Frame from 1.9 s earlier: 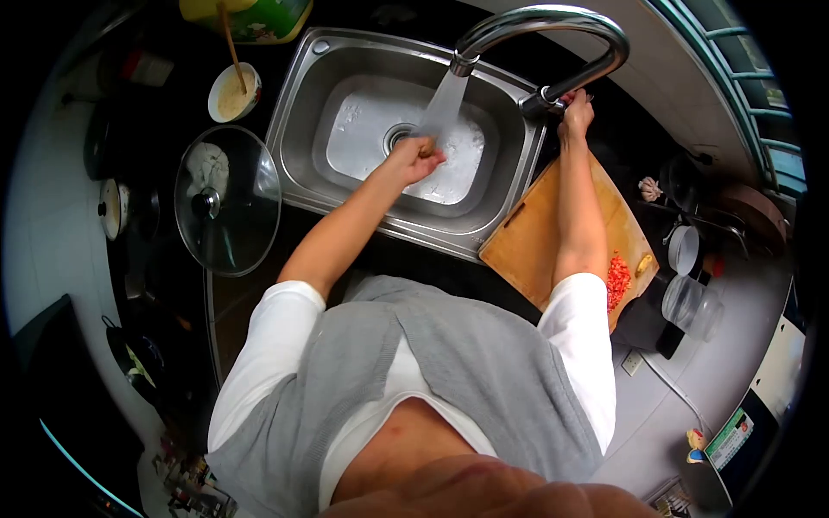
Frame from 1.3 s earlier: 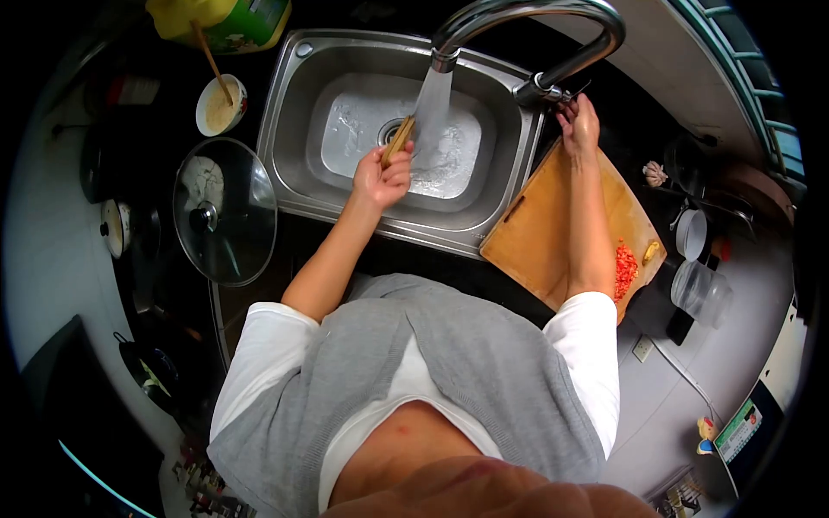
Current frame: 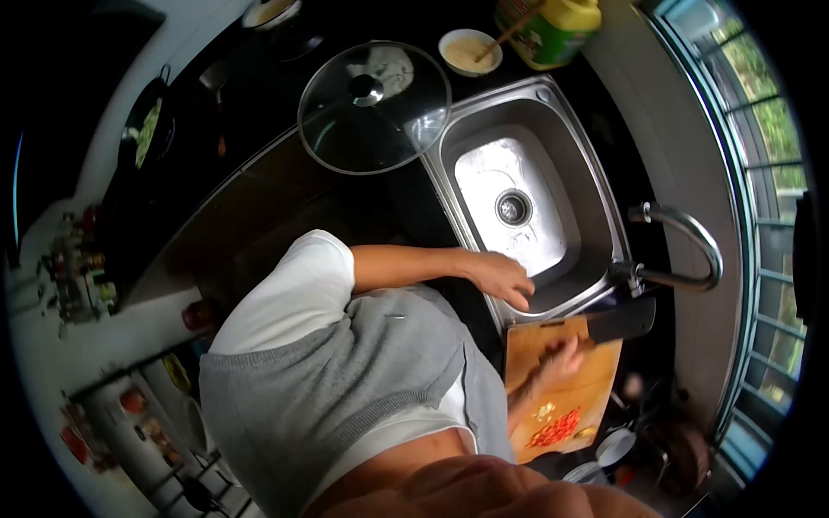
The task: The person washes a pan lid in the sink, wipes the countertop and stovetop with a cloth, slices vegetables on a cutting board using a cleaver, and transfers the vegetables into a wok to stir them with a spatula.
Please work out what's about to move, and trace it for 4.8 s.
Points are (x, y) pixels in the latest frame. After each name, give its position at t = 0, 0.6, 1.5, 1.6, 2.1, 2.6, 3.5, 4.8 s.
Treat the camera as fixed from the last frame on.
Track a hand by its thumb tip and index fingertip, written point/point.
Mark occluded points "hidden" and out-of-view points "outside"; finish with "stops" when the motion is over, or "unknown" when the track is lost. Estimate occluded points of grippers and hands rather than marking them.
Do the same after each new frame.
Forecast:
large glass pan lid: (374, 107) (371, 110) (182, 176) (142, 251) (145, 337) (153, 329) (164, 335) (159, 328)
metal spatula with wooden handle: (216, 97) (216, 97) (216, 97) (216, 97) (210, 100) (133, 84) (132, 146) (118, 155)
cleaver with wooden handle: (614, 324) (599, 350) hidden hidden hidden hidden hidden hidden
sliced green vegetables: (148, 131) (148, 131) (148, 131) (148, 131) (148, 131) (148, 131) (129, 157) (119, 167)
left hand: (519, 303)/(521, 292) (382, 97)/(380, 76) (133, 199)/(138, 194) (118, 253)/(122, 248) (127, 340)/(128, 327) (135, 327)/(135, 322) (144, 337)/(145, 325) (138, 327)/(138, 318)
right hand: (576, 336)/(575, 332) (576, 359)/(589, 366) (332, 105)/(331, 95) (272, 125)/(266, 116) (209, 127)/(199, 128) (112, 104)/(106, 104) (119, 155)/(116, 158) (106, 172)/(99, 172)

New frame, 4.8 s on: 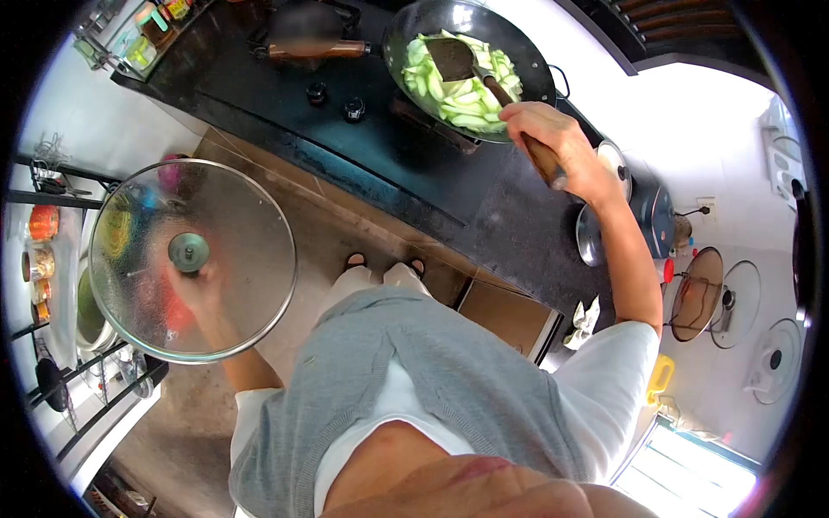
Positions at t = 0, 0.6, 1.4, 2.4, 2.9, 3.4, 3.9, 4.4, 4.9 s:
large glass pan lid: (193, 260) (197, 264) (200, 263) (208, 248) (213, 241) (214, 233) (211, 235) (212, 234) (211, 240)
metal spatula with wooden handle: (495, 91) (483, 87) (470, 65) (471, 77) (479, 61) (540, 79) (514, 48) (527, 75) (505, 89)
left hand: (174, 254)/(184, 240) (174, 256)/(185, 243) (180, 259)/(193, 247) (186, 241)/(198, 230) (191, 233)/(205, 225) (193, 225)/(206, 219) (191, 229)/(204, 223) (192, 226)/(204, 219) (191, 234)/(203, 227)
right hand: (533, 162)/(529, 132) (510, 135)/(509, 118) (498, 106)/(500, 98) (495, 117)/(488, 106) (494, 97)/(486, 84) (546, 35)/(550, 47) (528, 84)/(513, 70) (553, 140)/(547, 125) (525, 146)/(518, 133)

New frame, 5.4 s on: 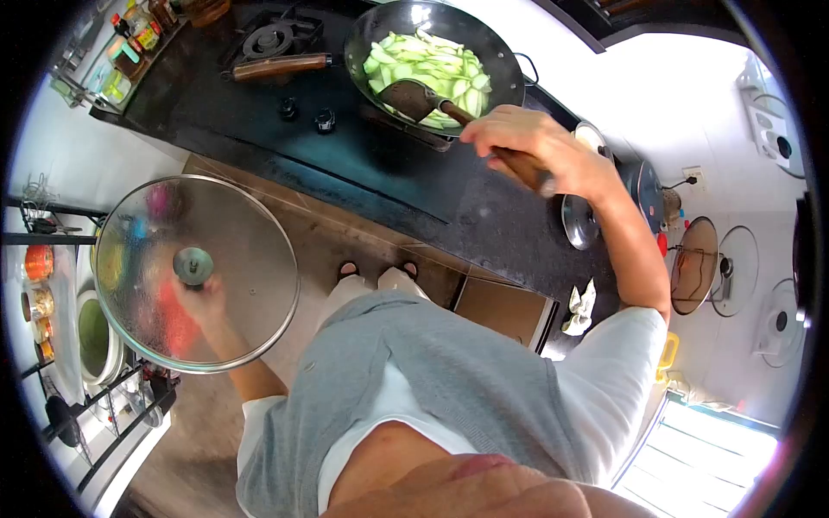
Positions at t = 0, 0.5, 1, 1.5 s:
large glass pan lid: (196, 273) (198, 278) (188, 292) (183, 280)
metal spatula with wooden handle: (460, 117) (530, 65) (473, 46) (463, 27)
left hand: (174, 268)/(184, 258) (172, 275)/(186, 262) (166, 292)/(175, 276) (163, 278)/(172, 262)
right hand: (502, 158)/(494, 142) (514, 25)/(529, 28) (475, 54)/(468, 42) (496, 22)/(488, 8)

